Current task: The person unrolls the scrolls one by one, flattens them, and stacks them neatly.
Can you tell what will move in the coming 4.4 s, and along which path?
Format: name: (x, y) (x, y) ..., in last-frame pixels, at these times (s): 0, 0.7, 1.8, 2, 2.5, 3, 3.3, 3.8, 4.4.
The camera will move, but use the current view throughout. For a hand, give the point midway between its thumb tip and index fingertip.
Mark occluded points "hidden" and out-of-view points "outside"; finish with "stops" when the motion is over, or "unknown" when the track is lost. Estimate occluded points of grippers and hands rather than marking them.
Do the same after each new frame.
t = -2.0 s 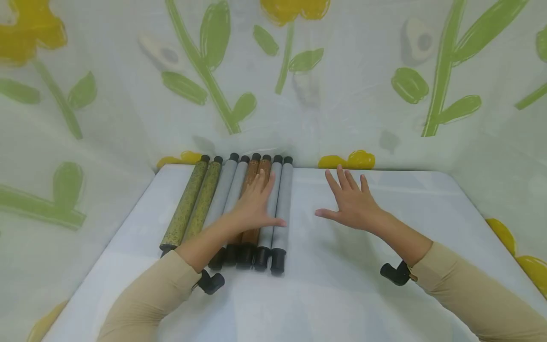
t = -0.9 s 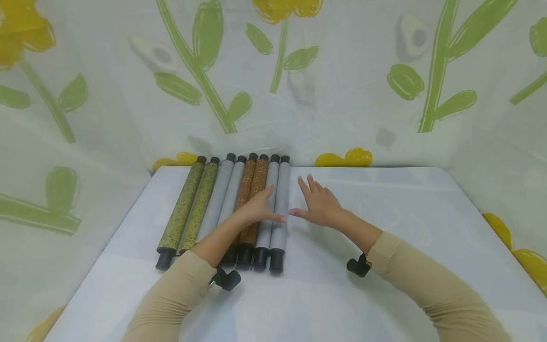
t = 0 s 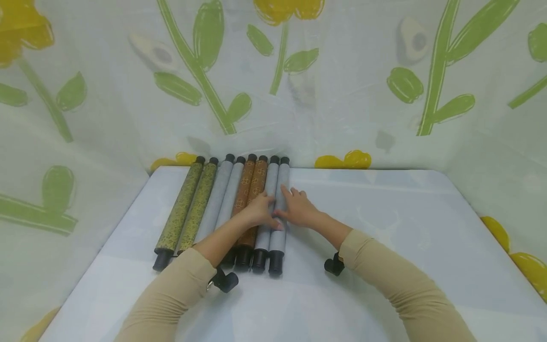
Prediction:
grey scroll with black ends: (274, 208) (277, 208) (288, 210) (290, 211) (296, 212) (306, 212) (312, 212) (322, 212) (336, 214)
left hand: (276, 212) (277, 209) (288, 213) (290, 212) (297, 212) (306, 212) (312, 212) (322, 212) (336, 214)
right hand: (276, 199) (276, 199) (286, 203) (288, 204) (296, 204) (305, 205) (311, 205) (321, 206) (335, 207)

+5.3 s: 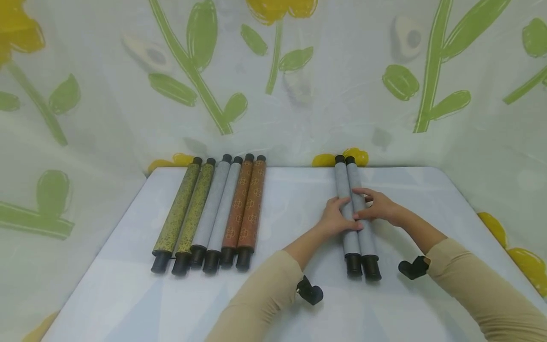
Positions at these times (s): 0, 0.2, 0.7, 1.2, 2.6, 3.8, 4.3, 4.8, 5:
left hand: (355, 211) (358, 210) (358, 210) (360, 209) (355, 212) (345, 211) (349, 213) (345, 214) (342, 214)
right hand: (352, 204) (355, 203) (355, 201) (357, 201) (364, 205) (368, 207) (370, 209) (375, 211) (376, 211)

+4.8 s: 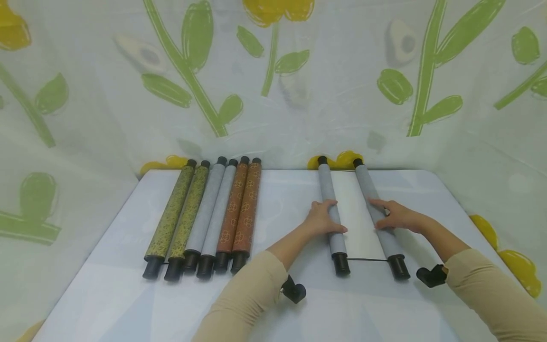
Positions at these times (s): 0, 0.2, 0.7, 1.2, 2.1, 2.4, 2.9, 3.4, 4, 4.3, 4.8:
left hand: (341, 216) (338, 216) (334, 215) (333, 214) (332, 216) (332, 216) (330, 216) (325, 217) (325, 217) (322, 216) (320, 216)
right hand: (370, 214) (371, 214) (373, 215) (375, 216) (383, 216) (382, 216) (386, 217) (393, 218) (397, 218) stops

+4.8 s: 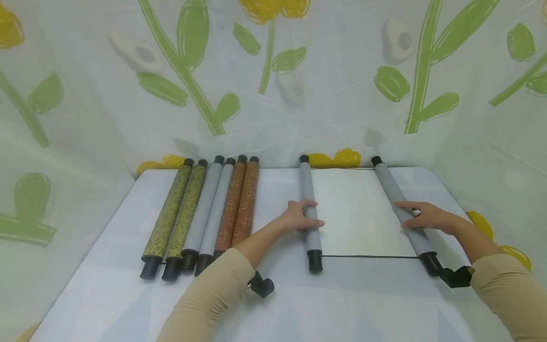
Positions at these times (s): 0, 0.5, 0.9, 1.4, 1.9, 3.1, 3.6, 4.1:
left hand: (318, 214) (317, 216) (312, 216) (308, 216) (307, 216) (295, 215) (288, 213) (283, 214)
right hand: (397, 216) (398, 217) (404, 214) (402, 217) (408, 216) (426, 212) (429, 211) (431, 214)

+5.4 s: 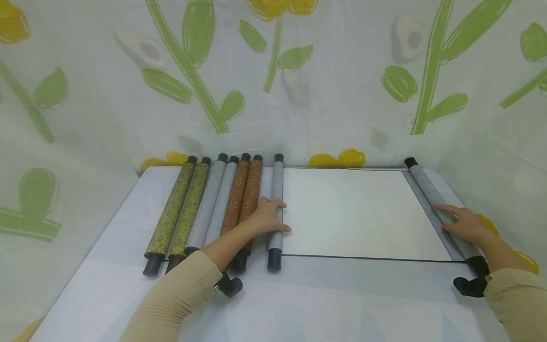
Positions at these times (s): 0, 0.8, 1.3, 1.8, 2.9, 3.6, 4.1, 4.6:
left hand: (287, 218) (282, 217) (276, 216) (273, 209) (252, 190) (241, 193) (239, 198) (241, 202)
right hand: (442, 218) (451, 217) (454, 219) (451, 212) (393, 191) (359, 191) (332, 197) (307, 202)

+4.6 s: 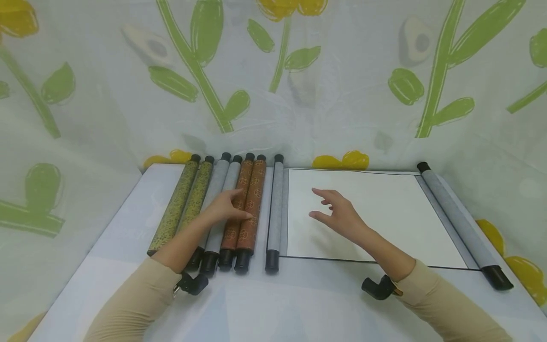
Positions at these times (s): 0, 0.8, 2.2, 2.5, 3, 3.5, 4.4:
brown patterned scroll with black ends: (245, 205) (248, 205) (249, 205) (248, 205) (249, 201) (255, 196) (281, 194)
left hand: (245, 202) (249, 206) (251, 207) (252, 205) (252, 200) (255, 193) (280, 191)
right hand: (311, 203) (270, 200) (251, 199) (251, 199) (251, 195) (252, 185) (283, 181)

